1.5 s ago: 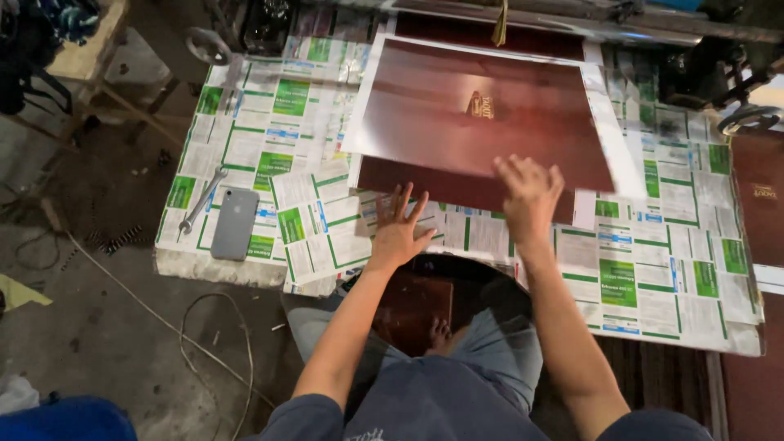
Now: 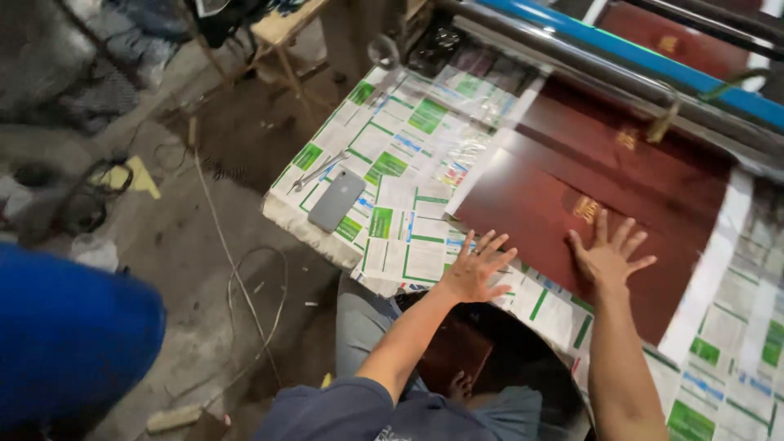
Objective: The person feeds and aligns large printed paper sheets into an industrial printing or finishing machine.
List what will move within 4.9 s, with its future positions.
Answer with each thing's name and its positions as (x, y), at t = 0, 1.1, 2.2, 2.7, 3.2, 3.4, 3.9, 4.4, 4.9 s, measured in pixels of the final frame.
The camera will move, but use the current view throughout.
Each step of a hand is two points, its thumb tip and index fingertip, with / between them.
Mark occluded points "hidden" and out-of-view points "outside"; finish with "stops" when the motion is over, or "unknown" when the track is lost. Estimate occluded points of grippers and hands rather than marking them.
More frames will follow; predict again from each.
maroon printed sheet: (576, 227) (640, 218) (606, 208) (584, 212) (613, 205) (614, 210) (600, 208) (611, 216) (607, 194)
left hand: (508, 290)/(513, 250) outside (488, 181)/(457, 169) (481, 195)/(443, 170) (469, 198)/(459, 174) (459, 215)/(463, 194) (475, 251)/(470, 243) (481, 272)/(478, 268) (506, 288)/(512, 255)
right hand: (568, 235)/(604, 211) (561, 265)/(603, 249) (704, 280)/(711, 291) (687, 270)/(729, 273) outside (610, 299)/(627, 266) (580, 282)/(576, 252) (602, 285)/(584, 261) (544, 284)/(574, 257)

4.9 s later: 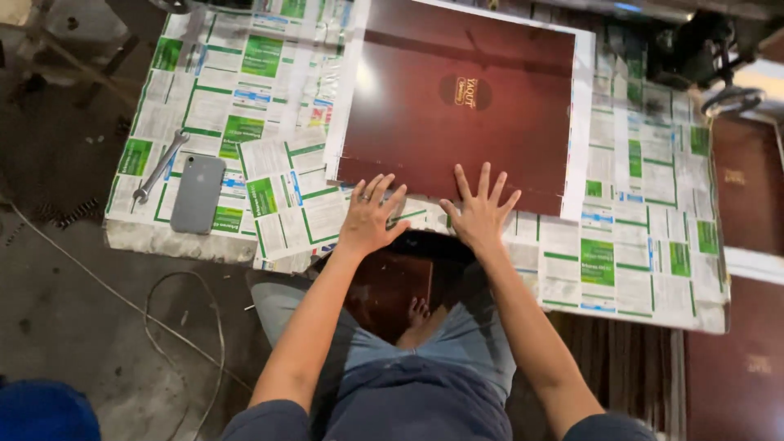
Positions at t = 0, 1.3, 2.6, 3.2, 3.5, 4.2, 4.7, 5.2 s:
maroon printed sheet: (463, 94) (486, 13) hidden hidden hidden hidden hidden hidden
maroon printed sheet: hidden (466, 113) (472, 68) hidden hidden hidden hidden hidden
maroon printed sheet: hidden hidden (450, 139) (465, 96) (465, 92) (462, 69) (462, 48) hidden
maroon printed sheet: hidden hidden hidden hidden (438, 147) (438, 147) (438, 147) (458, 95)
left hand: (408, 220)/(403, 185) (406, 222)/(408, 190) (416, 224)/(398, 176) (416, 225)/(406, 181) (415, 224)/(410, 175) (414, 220)/(399, 168) (413, 218)/(397, 165) (418, 218)/(404, 168)
right hand: (442, 202)/(458, 166) (469, 187)/(458, 162) (453, 128)/(476, 95) (466, 179)/(460, 155) (495, 155)/(474, 140) (450, 167)/(469, 134) (449, 116)/(473, 82) (459, 180)/(460, 146)

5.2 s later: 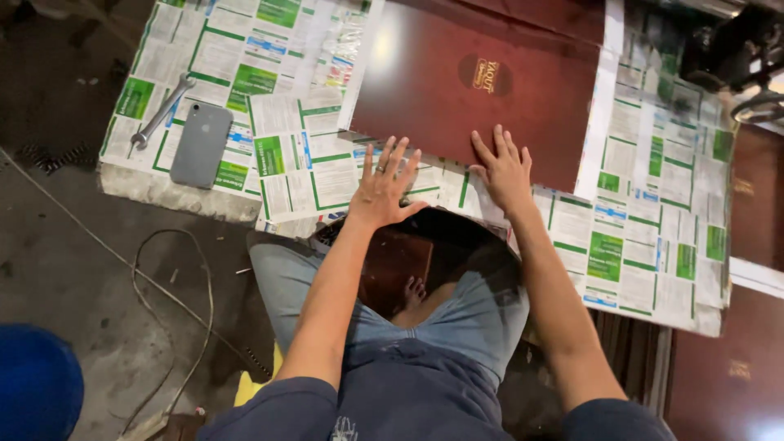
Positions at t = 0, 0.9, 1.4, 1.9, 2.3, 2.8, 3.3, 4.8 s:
maroon printed sheet: (484, 80) (482, 47) (491, 16) (496, 9) hidden hidden hidden hidden
maroon printed sheet: hidden hidden (468, 85) (468, 85) (480, 82) (490, 80) (481, 72) outside
maroon printed sheet: hidden hidden hidden hidden hidden (469, 154) hidden (458, 87)
left hand: (425, 205)/(416, 152) (422, 203)/(408, 146) (422, 202)/(407, 145) (422, 202)/(408, 147) (418, 207)/(420, 158) (420, 205)/(420, 154) (422, 206)/(415, 149) (412, 165)/(414, 120)
right hand: (470, 168)/(475, 133) (460, 160)/(484, 125) (470, 109)/(496, 78) (455, 168)/(476, 129) (492, 141)/(486, 131) (498, 155)/(489, 140) (454, 182)/(478, 148) (538, 181)/(572, 168)

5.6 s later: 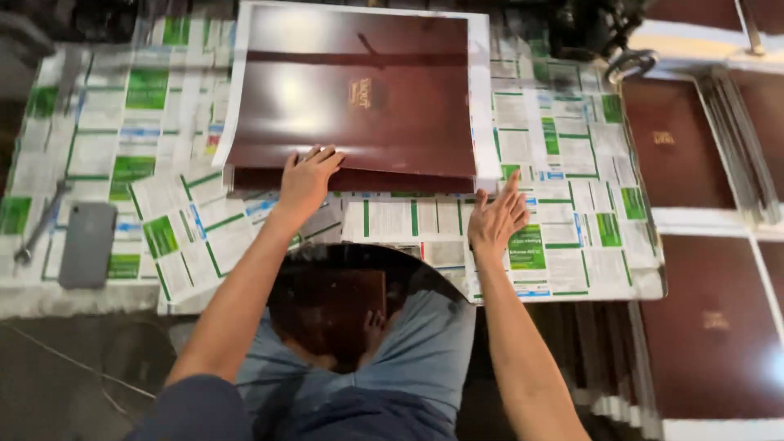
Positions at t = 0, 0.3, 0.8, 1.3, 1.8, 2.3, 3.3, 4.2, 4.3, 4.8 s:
maroon printed sheet: (359, 93) (351, 76) (345, 46) (352, 25) hidden hidden hidden hidden hidden hidden
maroon printed sheet: (361, 181) (361, 181) (361, 181) (369, 116) (362, 83) (359, 63) (350, 16) hidden hidden hidden
maroon printed sheet: hidden hidden hidden hidden (366, 177) (366, 177) (359, 118) (353, 81) (353, 75) (352, 48)
left hand: (334, 170)/(341, 155) (336, 151)/(342, 135) (333, 122)/(334, 96) (349, 208)/(358, 170) (350, 168)/(353, 150) (350, 148)/(352, 131) (336, 202)/(356, 167) (345, 162)/(348, 147) (343, 157)/(348, 142) (346, 126)/(351, 110)
right hand: (478, 191)/(518, 174) (474, 192)/(512, 174) (468, 194)/(506, 175) (482, 190)/(518, 175) (489, 189)/(522, 175) (494, 190)/(513, 175) (491, 188)/(506, 176) (494, 188)/(514, 176) stops

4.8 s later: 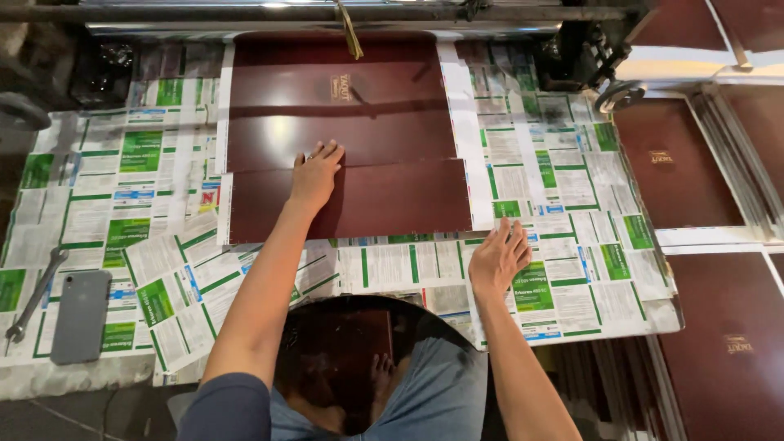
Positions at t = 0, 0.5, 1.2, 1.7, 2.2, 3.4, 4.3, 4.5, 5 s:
maroon printed sheet: (341, 93) (336, 70) hidden hidden hidden hidden hidden hidden hidden
maroon printed sheet: (352, 201) (352, 201) (330, 141) (331, 124) (330, 113) hidden hidden hidden hidden
maroon printed sheet: hidden hidden (332, 230) (332, 230) (332, 230) (337, 147) (339, 114) (336, 107) (332, 82)
maroon printed sheet: hidden hidden hidden hidden hidden (334, 234) (334, 234) (334, 234) (322, 182)
left hand: (336, 167)/(341, 151) (353, 252)/(348, 195) (338, 210)/(338, 192) (337, 196)/(338, 180) (333, 171)/(334, 155) (352, 217)/(347, 190) (344, 169)/(344, 141) (338, 159)/(338, 132) (343, 250)/(352, 208)

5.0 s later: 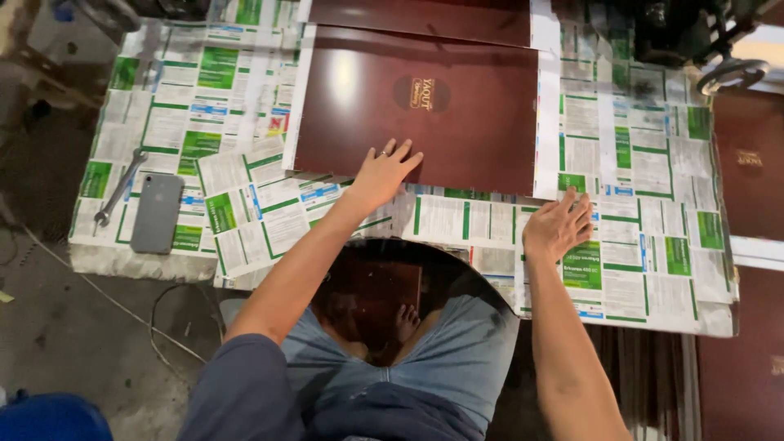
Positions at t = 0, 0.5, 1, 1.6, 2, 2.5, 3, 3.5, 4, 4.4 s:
maroon printed sheet: (419, 103) (418, 89) (420, 71) (422, 40) (420, 14) (420, 14) hidden hidden hidden hidden
maroon printed sheet: hidden (419, 162) (419, 162) (419, 162) (419, 162) (419, 102) (427, 72) (421, 65) (419, 37) (421, 27)
left hand: (400, 197)/(417, 155) (405, 159)/(417, 138) (400, 155)/(404, 136) (401, 112)/(409, 92) (417, 182)/(410, 136) (390, 186)/(405, 155) (399, 138)/(406, 121) (395, 142)/(401, 127) (397, 110)/(403, 92) (410, 190)/(406, 141)

